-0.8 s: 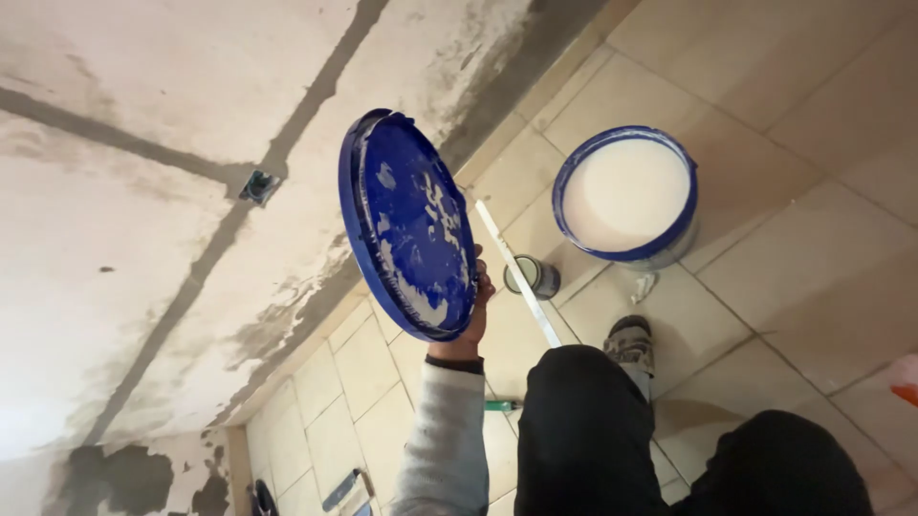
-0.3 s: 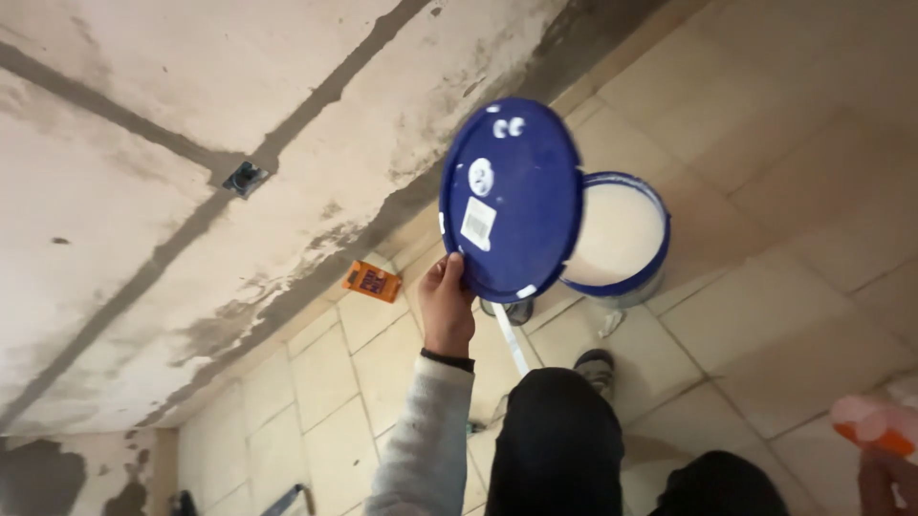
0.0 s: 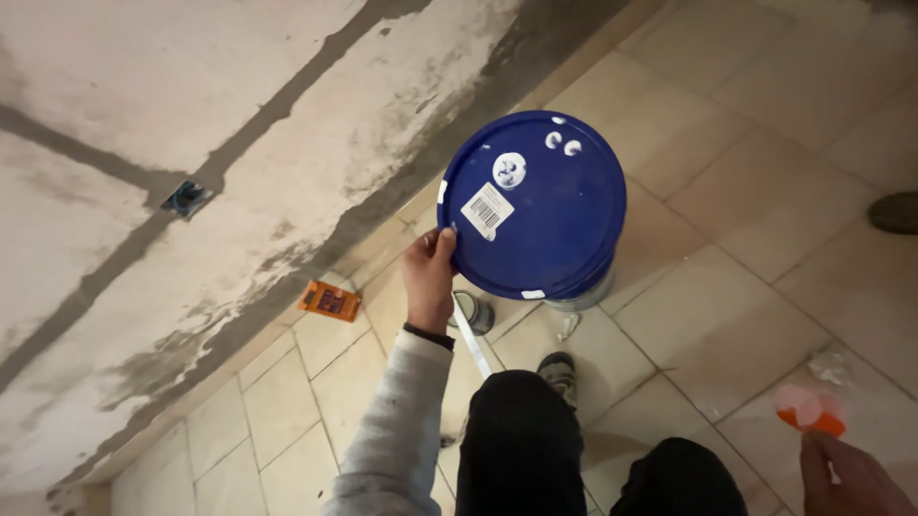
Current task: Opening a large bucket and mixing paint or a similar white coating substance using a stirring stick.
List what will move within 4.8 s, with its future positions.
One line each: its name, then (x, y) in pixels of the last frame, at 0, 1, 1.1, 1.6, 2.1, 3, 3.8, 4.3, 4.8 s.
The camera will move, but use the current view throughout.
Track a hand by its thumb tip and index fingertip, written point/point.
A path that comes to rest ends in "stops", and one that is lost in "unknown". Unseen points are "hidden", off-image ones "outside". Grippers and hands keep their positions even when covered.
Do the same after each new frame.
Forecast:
blue plastic bucket lid: (532, 205) (698, 245) (729, 258) (805, 351) (844, 380) outside hidden hidden hidden
small measuring cup with orange liquid: (809, 410) (861, 466) (863, 478) outside outside outside (660, 299) (586, 209) (581, 223)
left hand: (446, 230)/(456, 228) (708, 213)/(711, 193) (724, 228)/(730, 216) (802, 341)/(834, 302) (793, 382)/(840, 370) (881, 397)/outside (497, 295)/(491, 280) (474, 320)/(475, 319) (462, 386)/(478, 370)
right hand: (818, 440)/(829, 437) (846, 493)/(854, 491) (846, 507)/(852, 508) outside outside outside (670, 323)/(672, 314) (600, 222)/(595, 212) (594, 239)/(594, 229)

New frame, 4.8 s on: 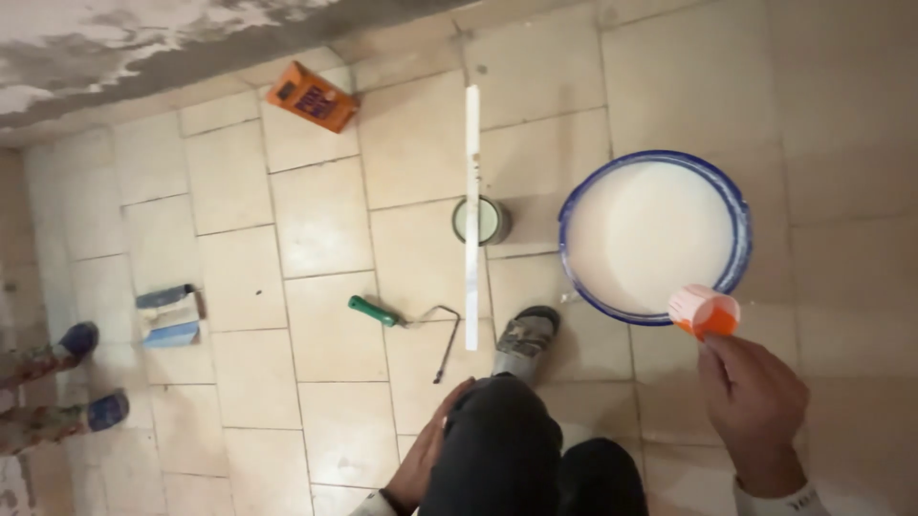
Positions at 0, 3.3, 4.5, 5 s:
right hand: (704, 347)/(715, 337) (723, 378)/(725, 380) (682, 453)/(671, 452) (665, 438)/(663, 430)

